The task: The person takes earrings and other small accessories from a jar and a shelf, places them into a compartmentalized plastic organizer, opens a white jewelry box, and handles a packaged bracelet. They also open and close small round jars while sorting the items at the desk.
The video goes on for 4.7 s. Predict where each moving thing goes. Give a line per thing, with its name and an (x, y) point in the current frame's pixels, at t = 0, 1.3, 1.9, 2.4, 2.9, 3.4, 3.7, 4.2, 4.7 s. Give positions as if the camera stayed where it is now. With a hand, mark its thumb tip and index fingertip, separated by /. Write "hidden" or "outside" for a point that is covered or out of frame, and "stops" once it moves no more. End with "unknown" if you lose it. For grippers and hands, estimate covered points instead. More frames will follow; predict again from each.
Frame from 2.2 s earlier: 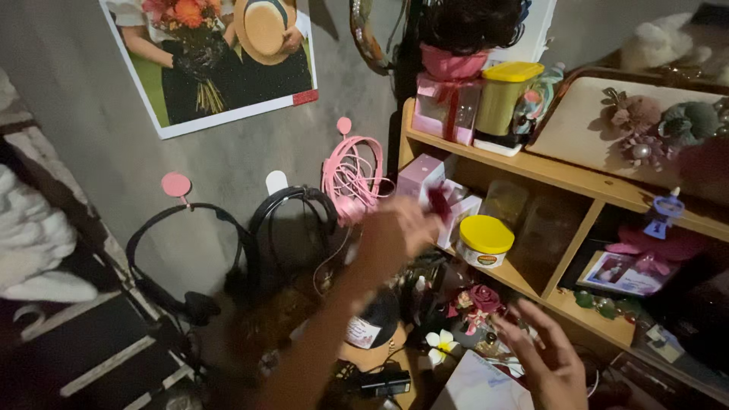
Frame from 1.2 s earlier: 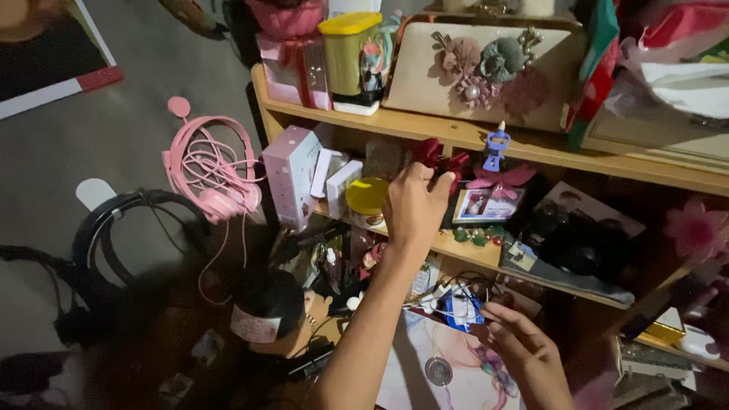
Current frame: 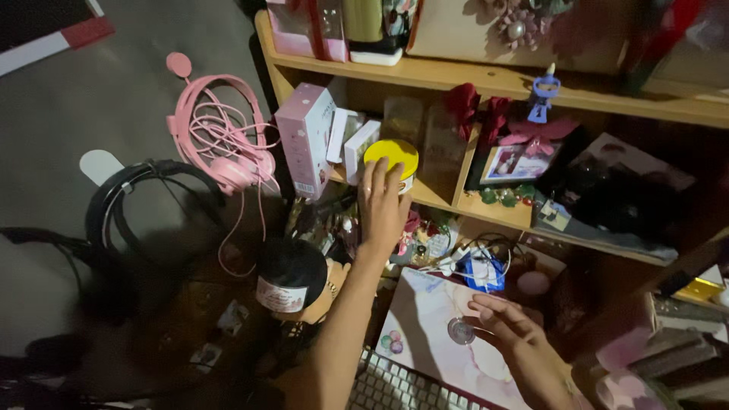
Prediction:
clear round plastic jar: (393, 178) (526, 350) outside outside outside outside outside outside outside
yellow jar lid: (391, 158) (526, 330) (537, 360) (537, 359) outside stops
gold watch with tan strap: hidden hidden outside outside outside outside outside (692, 399) outside
left hand: (407, 192)/(398, 165) (534, 359)/(527, 305) (522, 326)/(522, 331) (512, 342)/(499, 326) outside outside (680, 381)/(703, 388) (648, 381)/(648, 359) (680, 397)/(663, 351)
right hand: (488, 313)/(475, 304) (509, 382)/(522, 314) outside/(694, 406) outside outside outside outside outside outside

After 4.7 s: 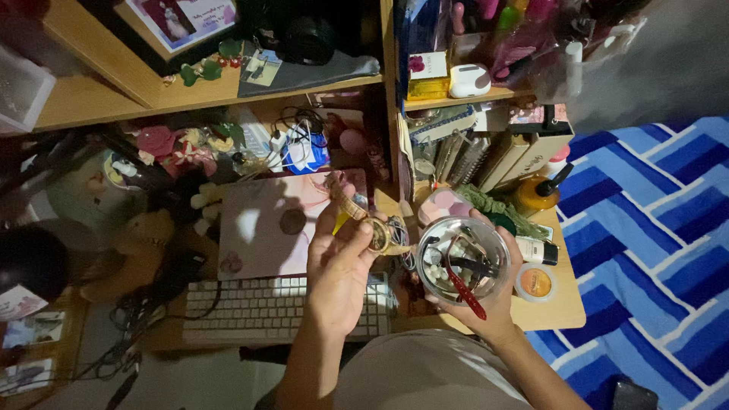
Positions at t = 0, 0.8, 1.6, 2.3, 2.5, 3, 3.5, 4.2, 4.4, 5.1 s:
clear round plastic jar: (461, 261) (454, 261) (453, 258) (462, 258) (458, 257) (462, 271) (466, 254) (453, 245) (448, 251) (448, 240)
gold watch with tan strap: (377, 236) (438, 286) (421, 292) (364, 245) (362, 231) (363, 211) (460, 255) (455, 231) (441, 227) (442, 235)
left hand: (365, 227)/(354, 188) (431, 278)/(446, 238) (421, 254)/(415, 243) (332, 222)/(327, 236) (346, 226)/(364, 220) (333, 267)/(365, 262) (456, 284)/(448, 279) (443, 290)/(460, 265) (445, 294)/(442, 285) (359, 180)/(364, 176)
right hand: (427, 298)/(499, 229) (427, 298)/(488, 230) (425, 298)/(486, 229) (431, 297)/(499, 226) (427, 297)/(493, 225) (427, 312)/(503, 241) (431, 294)/(492, 224) (430, 287)/(473, 214) (426, 293)/(465, 217) (422, 279)/(477, 212)

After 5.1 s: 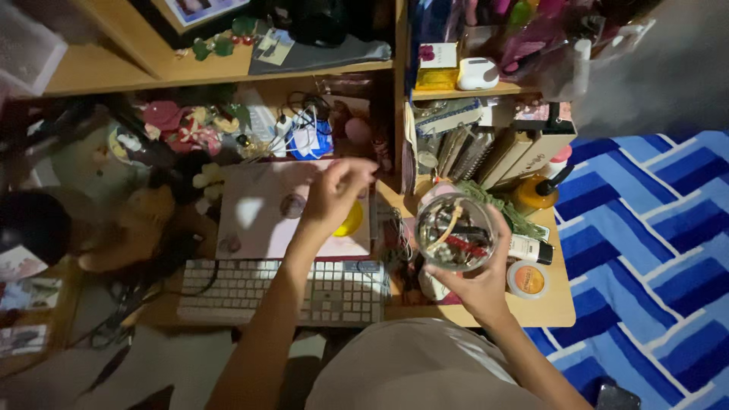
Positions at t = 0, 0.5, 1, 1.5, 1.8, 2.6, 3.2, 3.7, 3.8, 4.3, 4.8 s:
clear round plastic jar: (456, 232) (459, 234) (460, 232) (459, 234) (455, 246) (450, 229) (398, 227) (353, 224) (382, 230) (481, 305) (481, 286)
yellow jar lid: (345, 216) (364, 204) (397, 207) (411, 200) (449, 232) (425, 228) (367, 217) (327, 218) (362, 220) (484, 296) (477, 279)
left hand: (371, 167)/(376, 165) (386, 217)/(360, 181) (388, 189)/(407, 163) (404, 195)/(387, 179) (458, 269)/(432, 220) (419, 198)/(439, 193) (412, 219)/(378, 176) (360, 244)/(332, 182) (372, 259)/(360, 190) (430, 299)/(452, 284) (369, 229)/(375, 211)
right hand: (427, 269)/(486, 207) (433, 267)/(483, 211) (433, 265)/(483, 210) (434, 266)/(481, 210) (434, 266)/(477, 211) (424, 259)/(458, 199) (415, 202)/(379, 210) (356, 206)/(346, 210) (369, 218)/(365, 215) (494, 302)/(490, 299) (463, 253)/(480, 249)

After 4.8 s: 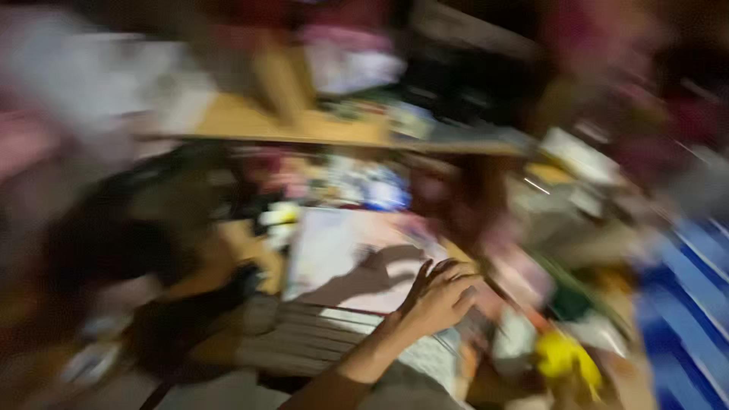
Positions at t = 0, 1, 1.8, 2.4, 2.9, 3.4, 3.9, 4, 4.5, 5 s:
clear round plastic jar: (564, 367) hidden (497, 338) stops
yellow jar lid: (567, 360) hidden (507, 337) stops
clear compartment organizer with colorful earrings: hidden (191, 71) (305, 232) (326, 233) (352, 273) (359, 260) (351, 265) (352, 265) (355, 261) (361, 275)
left hand: (469, 296)/(476, 279) (181, 86)/(176, 69) (263, 221)/(272, 216) (315, 254)/(317, 246) (342, 276)/(339, 266) (351, 277)/(344, 242) (333, 253)/(331, 237) (328, 249)/(330, 236) (331, 234)/(336, 223) (319, 204)/(323, 189)
right hand: (551, 330)/(566, 327) (367, 271)/(384, 245) (367, 241)/(355, 229) (364, 260)/(364, 243) (374, 280)/(374, 284) (376, 280)/(371, 289) (373, 268)/(373, 254) (374, 269)/(373, 259) (382, 273)/(378, 260) (385, 295)/(383, 280)

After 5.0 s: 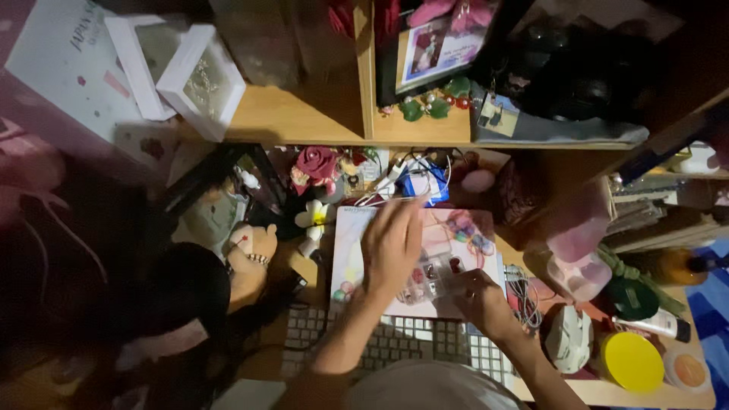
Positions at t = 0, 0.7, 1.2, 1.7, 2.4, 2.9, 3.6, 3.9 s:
red bead earrings: (458, 101) hidden hidden (494, 105) (464, 218) (454, 259) stops
left hand: (416, 214)/(422, 196) (454, 88)/(436, 82) (445, 91)/(450, 79) (486, 98)/(485, 95) (444, 252)/(444, 252) stops
right hand: (457, 298)/(454, 282) (496, 169)/(492, 167) (484, 111)/(476, 99) (483, 112)/(489, 102) (497, 259)/(496, 253) (466, 270)/(463, 264) (465, 264)/(460, 251) (466, 263)/(463, 252)

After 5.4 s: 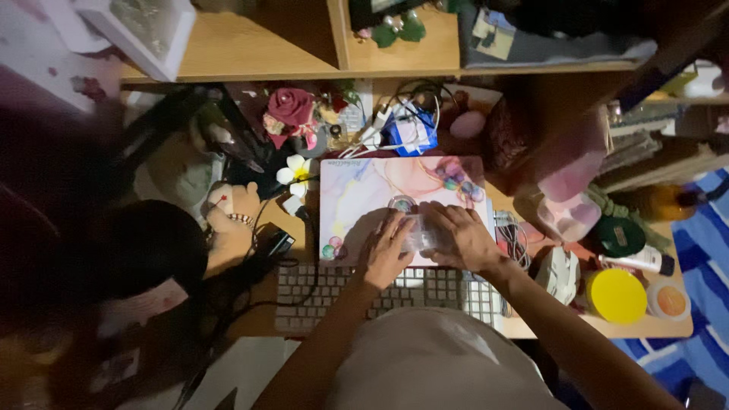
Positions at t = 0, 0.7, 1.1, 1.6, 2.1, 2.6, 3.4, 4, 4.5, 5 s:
clear compartment organizer with colorful earrings: (424, 233) (398, 259) (398, 259) (398, 259) (398, 259) (398, 259) (398, 259) hidden hidden hidden
clear compartment organizer with metal jewelry: hidden outside outside (268, 103) (372, 188) (431, 217) (428, 225) (425, 228) (430, 225) (433, 227)
left hand: (410, 254)/(410, 220) (233, 23)/outside outside (179, 54)/(172, 52) (351, 160)/(334, 125) (401, 219)/(417, 198) (410, 258)/(400, 199) (403, 251)/(391, 195) (415, 246)/(397, 198) (422, 255)/(403, 203)
right hand: (428, 257)/(428, 205) (377, 245)/(371, 204) (377, 241)/(369, 204) (378, 227)/(377, 188) (405, 221)/(404, 191) (444, 241)/(434, 243) (445, 262)/(438, 255) (444, 251)/(439, 204) (447, 241)/(451, 201) (451, 257)/(455, 201)

